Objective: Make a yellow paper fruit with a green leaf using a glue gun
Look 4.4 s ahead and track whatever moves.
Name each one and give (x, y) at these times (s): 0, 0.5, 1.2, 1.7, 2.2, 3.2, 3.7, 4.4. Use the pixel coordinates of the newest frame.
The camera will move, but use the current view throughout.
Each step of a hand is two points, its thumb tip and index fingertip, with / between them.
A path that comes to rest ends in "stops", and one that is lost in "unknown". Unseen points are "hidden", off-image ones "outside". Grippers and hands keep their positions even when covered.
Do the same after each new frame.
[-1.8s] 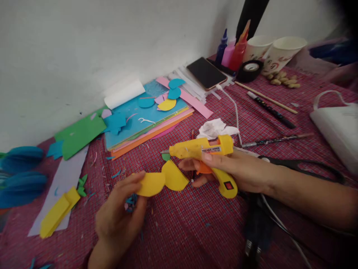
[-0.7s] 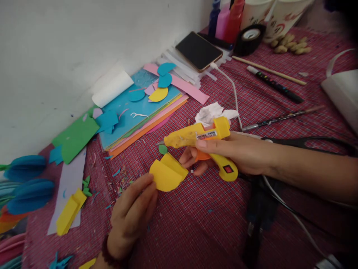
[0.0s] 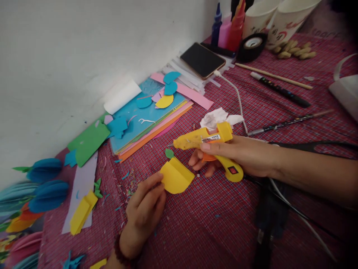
yellow glue gun: (207, 139) (206, 142) (204, 144) (203, 145) (203, 146) (200, 153) (196, 155) hidden
folded yellow paper semicircle: (173, 179) (173, 173) (176, 173) (178, 173) (178, 173) (180, 175) stops
left hand: (160, 187)/(165, 189) (163, 182)/(166, 184) (164, 182)/(170, 182) (166, 180)/(171, 181) (167, 180)/(172, 181) (170, 181)/(174, 183) (172, 184)/(179, 179) (174, 180)/(185, 170)
right hand: (195, 146)/(191, 158) (193, 151)/(187, 158) (195, 157)/(179, 160) (195, 158)/(176, 159) (194, 159)/(180, 163) (193, 170)/(178, 165) (194, 174)/(179, 165) (195, 140)/(203, 159)

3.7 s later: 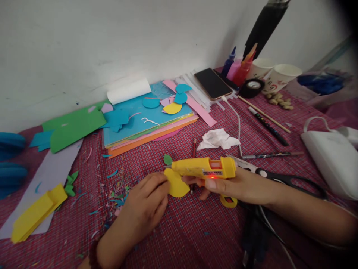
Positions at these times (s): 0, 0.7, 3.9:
yellow glue gun: (207, 167) (229, 142) (319, 158)
yellow paper fruit with green leaf: (177, 184) (181, 187) (168, 189)
left hand: (165, 192)/(174, 188) (168, 188)/(181, 180) outside
right hand: (201, 186)/(180, 174) (217, 153)/(216, 172) (161, 185)/(167, 168)

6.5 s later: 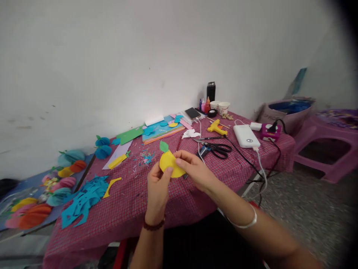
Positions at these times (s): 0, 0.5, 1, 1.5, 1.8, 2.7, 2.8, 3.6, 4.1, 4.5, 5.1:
yellow paper fruit with green leaf: (171, 164) (169, 176) (169, 188) (174, 190) (174, 186) (164, 184) (163, 184) (171, 190) (178, 200) (171, 200) (172, 200)
left hand: (172, 165)/(171, 159) (167, 180)/(161, 171) (164, 192)/(163, 190) (169, 195)/(171, 198) (174, 199)/(171, 187) (157, 180)/(158, 180) (157, 179)/(158, 180) (165, 191)/(163, 194) (178, 206)/(175, 202) (173, 201)/(169, 202) (175, 205)/(171, 197)
right hand: (172, 161)/(172, 162) (176, 176)/(173, 178) (171, 186)/(173, 187) (171, 194)/(171, 188) (173, 190)/(175, 192) (176, 175)/(177, 177) (177, 176)/(178, 177) (174, 192)/(176, 184) (171, 200)/(170, 201) (175, 203)/(177, 195) (172, 196)/(176, 197)

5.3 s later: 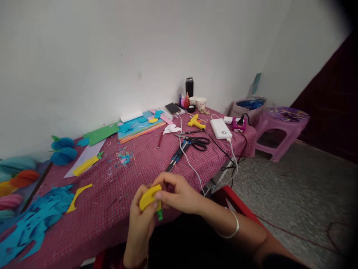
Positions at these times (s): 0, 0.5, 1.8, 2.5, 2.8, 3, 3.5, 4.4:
yellow paper fruit with green leaf: (150, 198) (154, 192) (146, 197) (135, 218) (138, 214) (141, 213) (146, 211) (155, 213)
black-handled scissors: (193, 141) (193, 141) (193, 140) (195, 182) (185, 211) (184, 211) (183, 210) (189, 211)
left hand: (161, 197)/(155, 197) (158, 193)/(156, 195) (150, 197)/(149, 192) (146, 220)/(143, 216) (150, 215)/(150, 212) (155, 212)/(153, 213) (163, 208)/(158, 212) (163, 208)/(162, 219)
right hand: (157, 192)/(158, 188) (158, 194)/(155, 188) (197, 144)/(198, 139) (205, 203)/(184, 172) (202, 233)/(175, 196) (199, 232)/(173, 196) (197, 230)/(172, 199) (201, 225)/(179, 198)

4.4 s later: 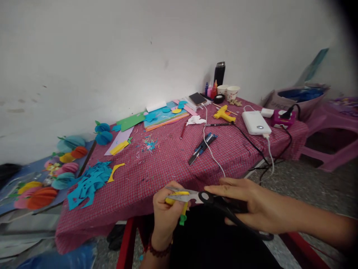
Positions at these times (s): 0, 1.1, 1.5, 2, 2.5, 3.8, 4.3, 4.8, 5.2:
yellow paper fruit with green leaf: (178, 198) (184, 200) (188, 201) (189, 200) (193, 205) (185, 198) (185, 197) (191, 198) (194, 198)
black-handled scissors: (215, 203) (219, 205) (223, 207) (223, 203) (226, 202) (226, 201) (225, 202) (226, 201) (226, 197)
left hand: (185, 194)/(184, 204) (197, 201)/(194, 208) (198, 203)/(197, 207) (201, 204)/(200, 212) (200, 201)/(198, 199) (196, 200)/(197, 205) (198, 199)/(195, 201) (202, 200)/(198, 202) (199, 195)/(197, 194)
right hand: (225, 218)/(203, 188) (228, 226)/(204, 189) (231, 228)/(206, 193) (232, 221)/(207, 189) (235, 218)/(212, 192) (237, 214)/(213, 186) (238, 215)/(212, 187) (238, 212)/(213, 187) (233, 208)/(213, 187)

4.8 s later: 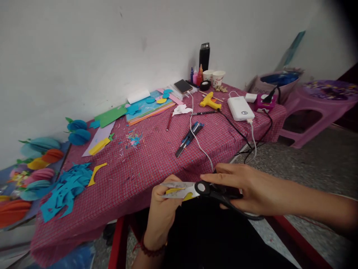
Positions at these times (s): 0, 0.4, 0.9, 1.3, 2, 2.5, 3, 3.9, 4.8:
yellow paper fruit with green leaf: (177, 193) (181, 193) (165, 184) (155, 189) (153, 182) (150, 186) (158, 189) (160, 190) (156, 193)
black-handled scissors: (211, 192) (212, 188) (173, 160) (160, 157) stops
left hand: (189, 194)/(184, 196) (186, 188)/(183, 188) (165, 187)/(163, 184) (155, 188)/(148, 167) (154, 186)/(152, 182) (150, 191)/(148, 199) (162, 189)/(153, 186) (157, 195)/(161, 195) (163, 189)/(161, 195)
right hand: (224, 200)/(199, 179) (219, 197)/(199, 178) (184, 167)/(173, 160) (160, 189)/(166, 184) (162, 184)/(159, 178) (163, 184)/(177, 187) (158, 186)/(164, 182) (168, 185)/(163, 185) (172, 188)/(163, 197)

